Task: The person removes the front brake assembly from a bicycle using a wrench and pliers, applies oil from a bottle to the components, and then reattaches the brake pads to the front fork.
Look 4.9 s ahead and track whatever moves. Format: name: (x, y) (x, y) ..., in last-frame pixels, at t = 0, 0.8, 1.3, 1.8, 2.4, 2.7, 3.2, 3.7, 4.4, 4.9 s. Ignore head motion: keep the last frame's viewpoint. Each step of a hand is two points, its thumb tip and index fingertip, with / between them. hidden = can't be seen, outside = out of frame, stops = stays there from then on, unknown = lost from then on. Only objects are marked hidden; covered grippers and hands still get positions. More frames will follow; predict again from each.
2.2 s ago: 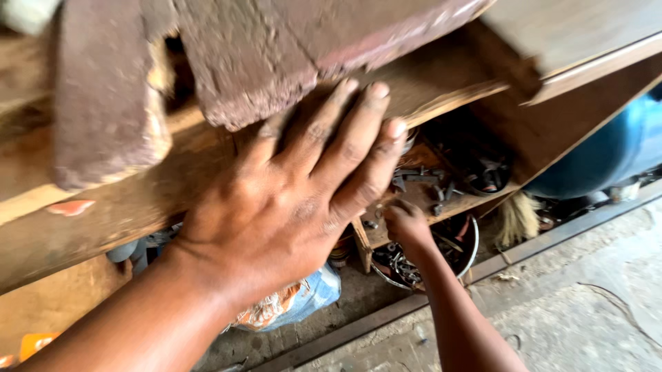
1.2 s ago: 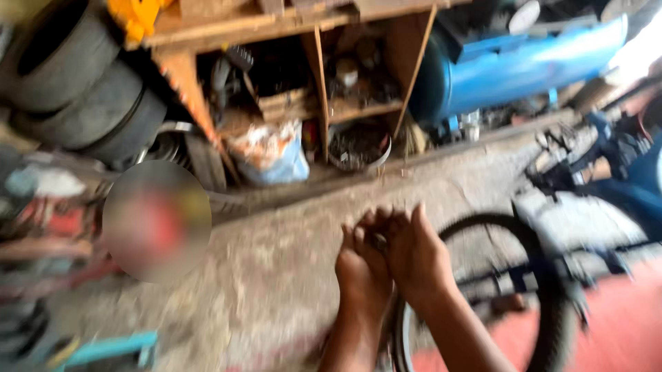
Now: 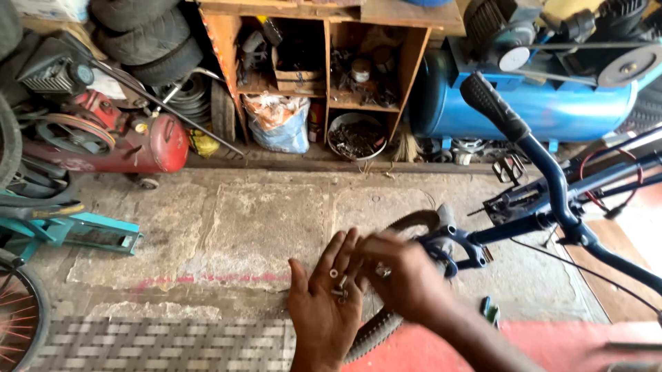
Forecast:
small bolts and washers: (339, 286) (329, 322) (342, 354) (395, 354) hidden hidden hidden hidden hidden hidden
left hand: (287, 257)/(344, 230) (281, 317)/(320, 286) (296, 353)/(331, 328) (361, 362)/(385, 323) (434, 317)/(440, 320) (430, 307)/(432, 306) (442, 306)/(439, 303) (424, 288)/(423, 288) (425, 282)/(422, 284) (424, 280)/(421, 283)
right hand: (360, 270)/(347, 254) (331, 307)/(326, 296) (339, 345)/(337, 339) outside/(397, 370) (451, 318)/(450, 308) (460, 299)/(460, 292) (442, 307)/(444, 303) (467, 292)/(466, 283) (464, 262)/(457, 255) (456, 268)/(449, 261)

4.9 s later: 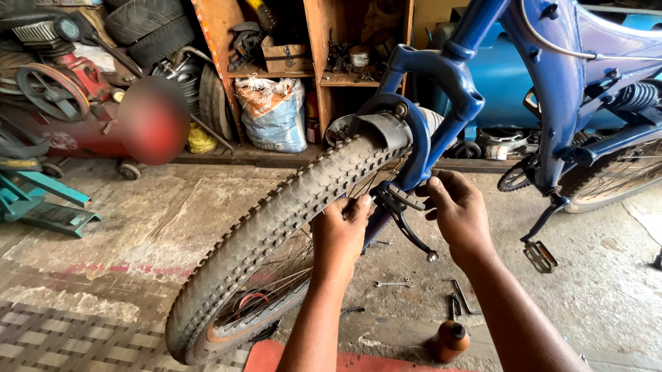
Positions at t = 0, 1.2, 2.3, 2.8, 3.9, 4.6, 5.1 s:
black brake arm with pad: (400, 217) (400, 217) (400, 217) (400, 217) (400, 217) (409, 214) (418, 207)
left hand: (368, 196)/(369, 213) (369, 201)/(369, 208) (344, 200)/(366, 207) (338, 200)/(364, 199) (345, 204)/(365, 204) (369, 196)/(366, 214) (376, 192)/(370, 201)
right hand: (431, 181)/(423, 179) (431, 180)/(421, 182) (434, 173)/(435, 174) (360, 257)/(355, 233) (372, 263)/(365, 239) (427, 197)/(409, 227) (427, 194)/(419, 222)

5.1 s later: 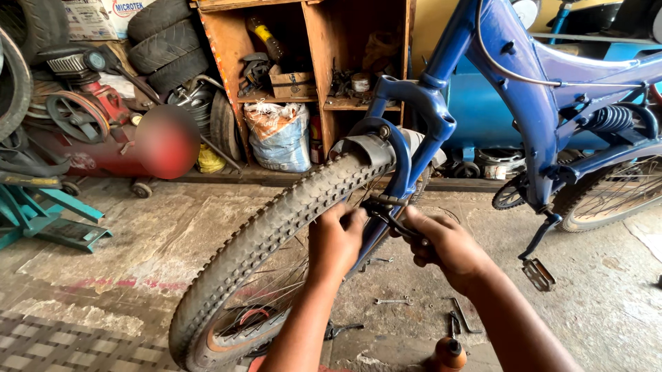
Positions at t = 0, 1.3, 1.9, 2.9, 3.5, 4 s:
right hand: (409, 210)/(403, 236) (418, 202)/(400, 235) stops

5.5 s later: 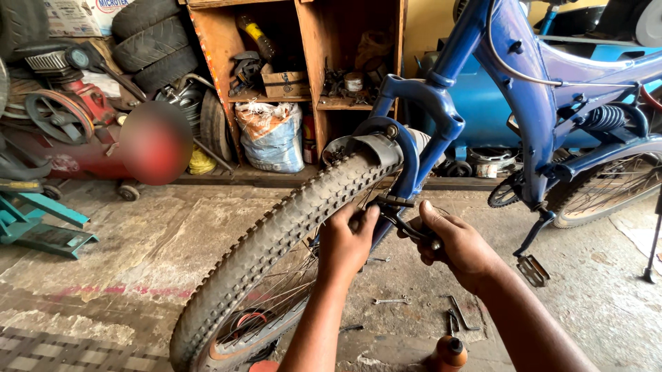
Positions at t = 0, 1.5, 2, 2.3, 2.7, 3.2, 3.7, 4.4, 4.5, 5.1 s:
black brake arm with pad: (400, 222) (401, 221) (404, 230) (405, 224) (405, 220) (401, 210) (399, 207) (397, 199) stops
left hand: (373, 211)/(367, 229) (369, 209)/(366, 225) (389, 203)/(382, 199) (395, 201)/(387, 198) (385, 195)/(383, 195) (367, 190)/(375, 186) (378, 191)/(375, 182) (374, 191)/(367, 182) (374, 190)/(365, 178) (364, 189)/(368, 184)
right hand: (427, 200)/(413, 234) (428, 199)/(412, 228) (402, 218)/(396, 220) (403, 210)/(399, 217) (399, 220)/(393, 215) (399, 216)/(392, 219) (397, 209)/(392, 210) (396, 211)/(388, 211) (395, 211)/(387, 211) (394, 206)/(395, 202)

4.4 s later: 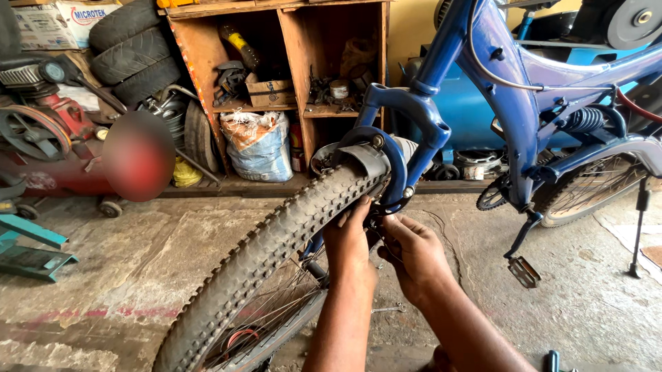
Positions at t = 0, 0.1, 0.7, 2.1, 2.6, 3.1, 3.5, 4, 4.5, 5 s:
black brake arm with pad: (389, 208) (389, 208) (393, 203) (394, 206) (394, 206) (397, 209) (399, 210) (394, 212) (403, 215) (382, 189)
blue bicycle: (417, 103) (417, 103) (417, 103) (417, 103) (417, 103) (417, 103) (417, 103) (417, 103) (435, 101) (432, 95)
left hand: (365, 200)/(358, 191) (365, 199)/(356, 187) (356, 199)/(359, 193) (360, 201)/(353, 191) (372, 199)/(364, 191) (374, 200)/(367, 196) (375, 203)/(365, 194) (374, 204)/(370, 199) (384, 239)/(364, 216) (333, 182)/(324, 171)
right hand: (389, 220)/(380, 219) (388, 219)/(380, 220) (386, 215)/(387, 211) (387, 228)/(392, 222) (398, 231)/(399, 232) (399, 225)/(397, 231) (399, 221)/(394, 230) (400, 222)/(400, 237) (399, 194)/(394, 206) (367, 192)/(412, 169)

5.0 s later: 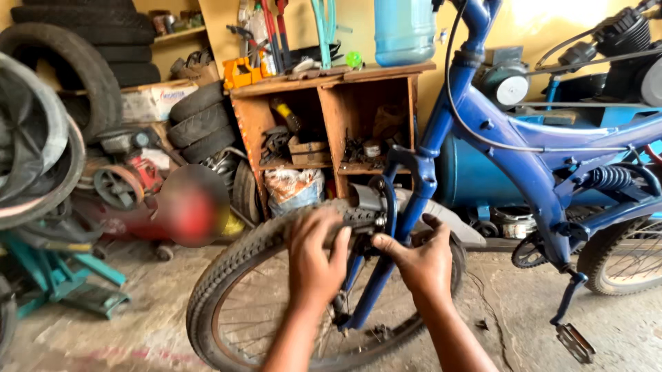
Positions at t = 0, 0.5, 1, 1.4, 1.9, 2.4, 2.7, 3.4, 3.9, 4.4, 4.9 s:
black brake arm with pad: (373, 239) (359, 231) (354, 235) (363, 243) (374, 262) stops
black brake arm with pad: outside outside outside outside outside outside outside outside (364, 367) (380, 349) (396, 332)
blue bicycle: (422, 163) (416, 162) (411, 161) (410, 163) (402, 218) (402, 218) (402, 218) (402, 218) (368, 260) (250, 262) (396, 182)
left hand: (345, 232)/(338, 222) (365, 227)/(373, 224) (349, 239)/(364, 239) (365, 246)/(377, 244) (371, 252)/(381, 253) (372, 259)/(369, 266) (400, 292)/(391, 301) (352, 235)/(319, 194) (356, 224)/(335, 202) (357, 233)/(337, 209) (345, 245)/(327, 217)
right hand: (376, 242)/(419, 223) (380, 240)/(407, 215) (381, 240)/(408, 213) (380, 253)/(411, 213) (474, 243)/(462, 246) (452, 298)/(442, 302) (481, 281)/(477, 282) (453, 295)/(451, 297) (411, 321)/(407, 322) (397, 332)/(399, 335) (443, 336)/(452, 338)

